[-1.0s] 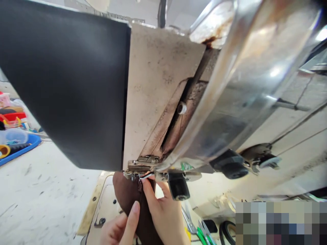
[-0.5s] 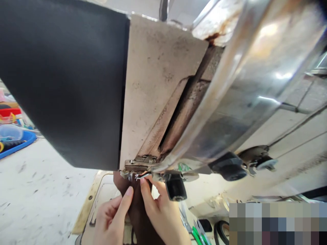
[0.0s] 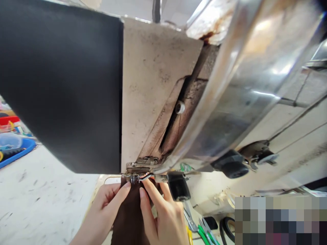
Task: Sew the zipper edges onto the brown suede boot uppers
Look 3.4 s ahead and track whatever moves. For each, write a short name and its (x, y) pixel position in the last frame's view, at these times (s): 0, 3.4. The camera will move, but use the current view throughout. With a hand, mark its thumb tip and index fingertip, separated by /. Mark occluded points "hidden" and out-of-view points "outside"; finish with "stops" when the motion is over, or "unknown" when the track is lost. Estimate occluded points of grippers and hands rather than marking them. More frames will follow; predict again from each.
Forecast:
brown suede boot upper: (130, 216) outside
left hand: (128, 183)/(122, 204) outside
right hand: (146, 194)/(139, 178) (59, 236)/(95, 192)

